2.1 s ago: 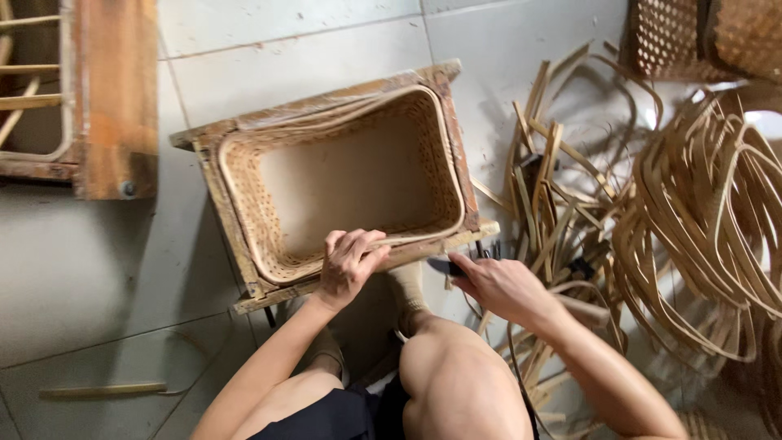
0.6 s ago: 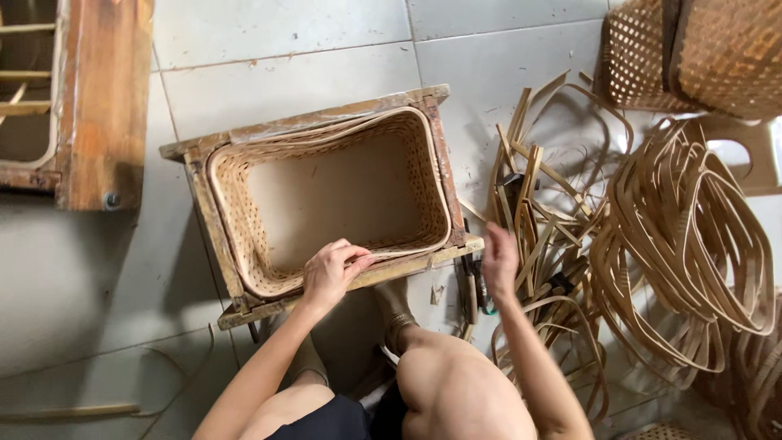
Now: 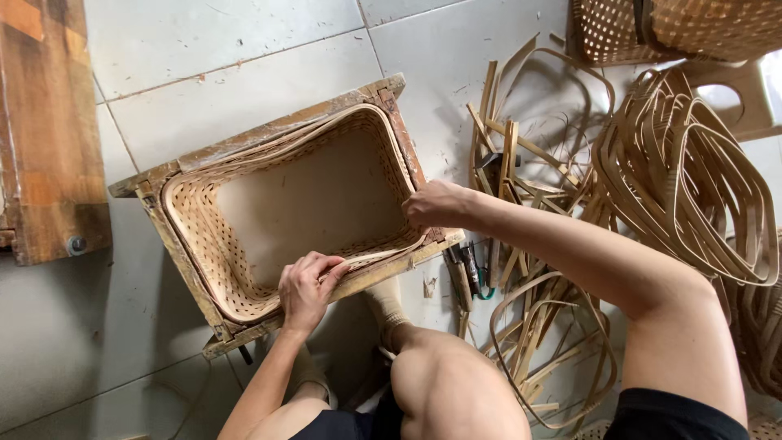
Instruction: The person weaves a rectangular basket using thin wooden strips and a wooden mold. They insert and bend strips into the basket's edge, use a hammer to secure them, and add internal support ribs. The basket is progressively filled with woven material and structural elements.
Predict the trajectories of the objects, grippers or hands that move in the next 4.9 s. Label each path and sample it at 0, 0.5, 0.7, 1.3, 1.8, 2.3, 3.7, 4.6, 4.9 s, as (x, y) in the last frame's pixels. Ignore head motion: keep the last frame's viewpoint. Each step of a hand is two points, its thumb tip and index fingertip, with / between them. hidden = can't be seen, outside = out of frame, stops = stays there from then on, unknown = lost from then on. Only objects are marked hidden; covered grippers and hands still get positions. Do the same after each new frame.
rectangular wooden mold: (291, 216) (291, 216) (291, 216) (291, 216) (291, 216) (291, 216) (291, 216) (288, 215) (266, 211)
rectangular woven basket: (293, 214) (293, 214) (293, 214) (293, 214) (293, 214) (293, 214) (293, 214) (291, 210) (269, 204)
dark-bladed knife: (457, 273) (457, 273) (457, 273) (477, 211) (432, 203) (437, 204) (440, 264) stops
left hand: (346, 266)/(340, 264) (352, 264)/(348, 250) (366, 209)/(369, 200) (411, 174)/(395, 162) (413, 176)/(381, 153) (412, 179)/(375, 153) (317, 282)/(301, 252) (319, 304)/(296, 266) (297, 300)/(280, 256)
right hand: (418, 224)/(422, 218) (449, 197)/(448, 188) (463, 230)/(465, 214) (469, 205)/(467, 192) (428, 206)/(437, 208) (435, 208)/(440, 218) (466, 223)/(462, 217) (429, 202)/(428, 196) (406, 229)/(413, 203)

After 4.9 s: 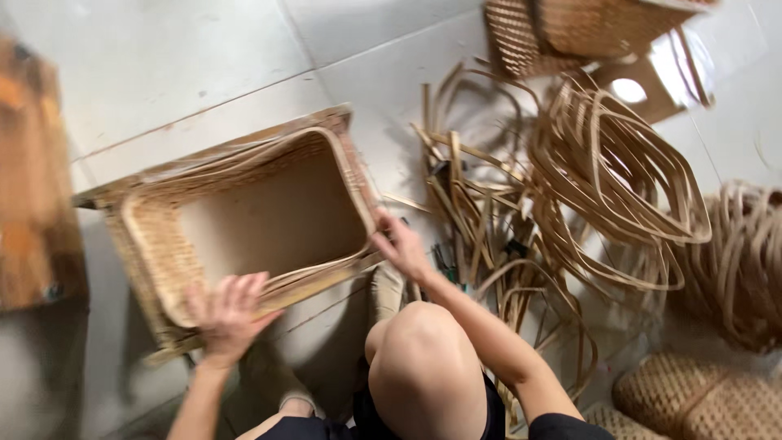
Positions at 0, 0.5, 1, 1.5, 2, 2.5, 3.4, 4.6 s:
rectangular wooden mold: (244, 232) (239, 231) (239, 247) (250, 257) (241, 256) stops
rectangular woven basket: (247, 226) (239, 226) (236, 244) (249, 254) (243, 256) stops
long bamboo strip: hidden (492, 219) (496, 212) (474, 201) (420, 172) (236, 216) (250, 209) (250, 206)
left hand: (282, 314)/(261, 273) (327, 298)/(332, 266) (300, 330)/(311, 305) (301, 347)/(313, 326) (315, 339)/(317, 301) (320, 228)/(316, 221) (296, 215)/(304, 215) (355, 301)/(352, 272)
right hand: (375, 236)/(379, 212) (478, 247)/(480, 238) (473, 240)/(481, 232) (483, 242)/(482, 233) (403, 149)/(397, 132) (126, 191)/(148, 183) (201, 189)/(203, 183) (436, 112)/(451, 86)

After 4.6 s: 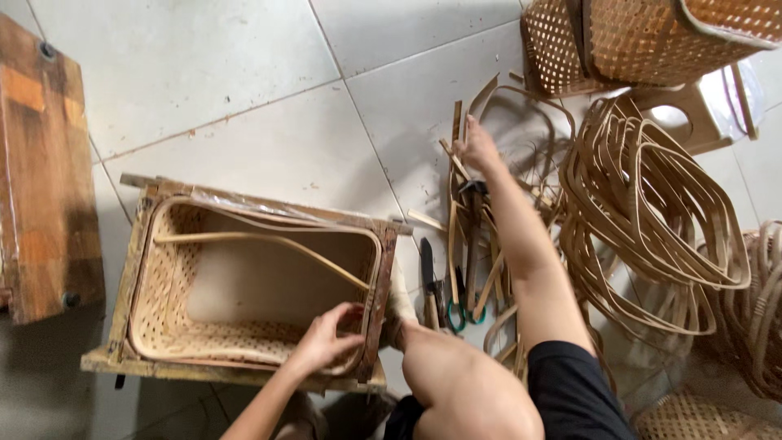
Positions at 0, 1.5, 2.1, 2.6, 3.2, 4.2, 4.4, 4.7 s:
rectangular wooden mold: (254, 288) (254, 288) (254, 288) (254, 288) (254, 288) (267, 231) stops
rectangular woven basket: (254, 286) (254, 286) (254, 286) (254, 286) (254, 286) (270, 225) stops
long bamboo strip: (456, 165) (247, 270) (240, 279) (269, 277) (279, 269) (273, 218) stops
left hand: (364, 337)/(363, 305) (332, 302)/(331, 299) (329, 301)/(327, 295) (343, 295)/(333, 286) (326, 275)/(332, 273) (303, 316)/(301, 278) (321, 300)/(311, 269) (331, 297)/(306, 272)
right hand: (455, 141)/(472, 116) (106, 282)/(124, 258) (107, 295)/(125, 271) (198, 254)/(183, 234) (212, 267)/(184, 250) (397, 203)/(391, 194) (448, 193)/(448, 186) (458, 223)/(474, 210)

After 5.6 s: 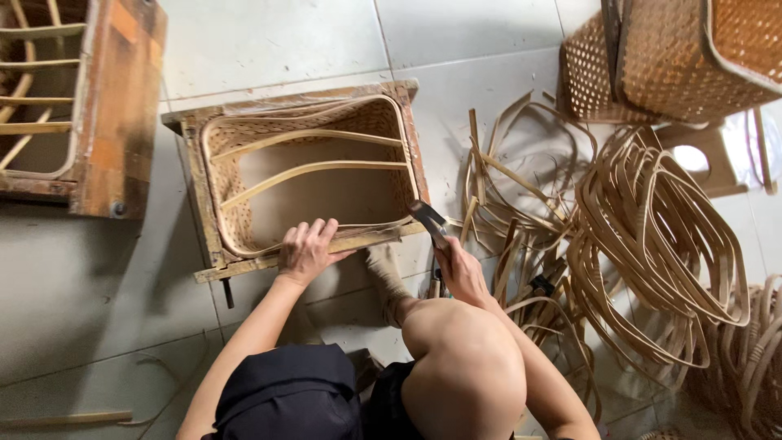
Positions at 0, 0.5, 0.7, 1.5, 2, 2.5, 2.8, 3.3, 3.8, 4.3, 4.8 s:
wooden-handled hammer: (437, 237) (423, 121) (413, 108) (341, 119) (469, 284) (456, 268) stops
short bamboo strip: hidden hidden hidden hidden (463, 163) (475, 163) (465, 182) (392, 149) (370, 159) (376, 171) (375, 169)
left hand: (349, 250)/(331, 220) (352, 259)/(338, 225) (348, 258)/(336, 225) (354, 254)/(336, 223) (352, 256)/(338, 225) (359, 249)/(343, 226) (359, 251)/(344, 226) (362, 253)/(347, 227) (359, 254)/(346, 229) (321, 119)/(324, 108) (325, 111)/(326, 111)
right hand: (436, 254)/(442, 241) (433, 151)/(440, 149) (428, 135)/(432, 133) (400, 164)/(394, 155) (470, 301)/(484, 291) (467, 209)/(479, 209) (467, 196)/(471, 196) (405, 94)/(396, 100) (368, 99)/(365, 111) (360, 119)/(363, 126) (356, 124)/(360, 128)

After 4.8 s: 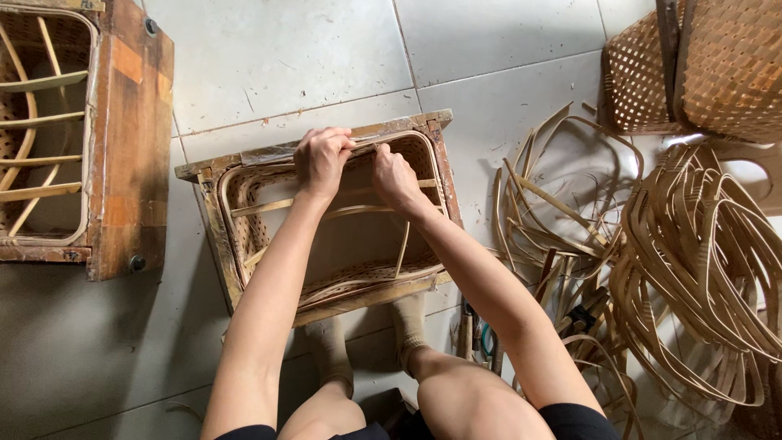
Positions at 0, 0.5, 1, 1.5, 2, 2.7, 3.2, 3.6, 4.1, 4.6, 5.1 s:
short bamboo strip: hidden hidden (519, 186) (532, 139) (384, 216) (382, 213) (381, 215) (378, 216) (378, 209) stops
left hand: (348, 146)/(351, 146) (363, 263)/(354, 246) (371, 303)/(353, 278) (370, 308)/(356, 278) (374, 308)/(355, 284) (336, 166)/(329, 150) (325, 150)/(324, 146) (324, 145)/(322, 146) (337, 286)/(327, 259) (341, 312)/(328, 287) (341, 310)/(326, 290)
right hand: (382, 156)/(385, 159) (484, 152)/(480, 148) (514, 204)/(519, 197) (549, 130)/(548, 123) (368, 151)/(364, 149) (368, 166)/(368, 167) (369, 170)/(367, 165) (361, 173)/(362, 168) (355, 296)/(336, 261) (352, 308)/(338, 286) (355, 309)/(336, 287)

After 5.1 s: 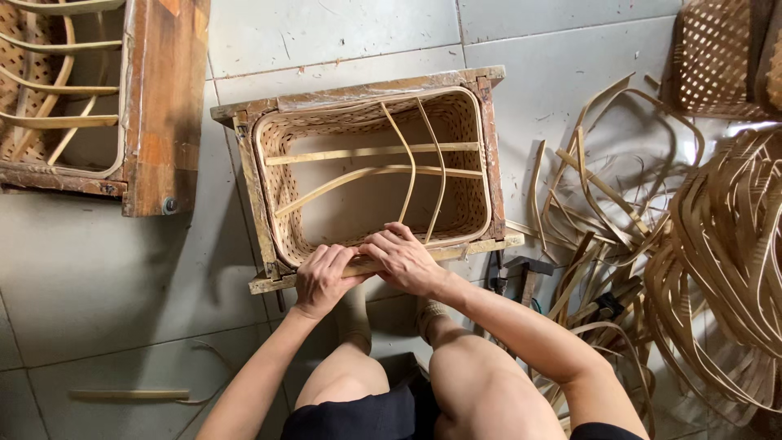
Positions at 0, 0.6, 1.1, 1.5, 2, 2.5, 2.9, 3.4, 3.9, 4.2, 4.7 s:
short flat bamboo strip: (534, 193) (534, 193) (524, 187) (511, 143) (407, 191) (383, 249) (381, 249) (406, 187) (450, 197) (483, 237) (549, 268)
left hand: (366, 273)/(353, 251) (365, 279)/(358, 256) (376, 276)/(365, 254) (375, 281)/(365, 256) (382, 280)/(362, 256) (370, 267)/(371, 257) (376, 273)/(366, 258) (380, 280)/(368, 256) (379, 277)/(364, 255) (378, 272)/(367, 253) (377, 281)/(371, 254)
right hand: (379, 273)/(362, 249) (466, 213)/(452, 203) (529, 153)/(535, 147) (518, 63)/(499, 55) (372, 131)/(367, 128) (389, 261)/(392, 252) (388, 259)/(389, 250) (379, 114)/(370, 121) (424, 115)/(409, 123) (479, 149)/(460, 157) (560, 203)/(543, 207)

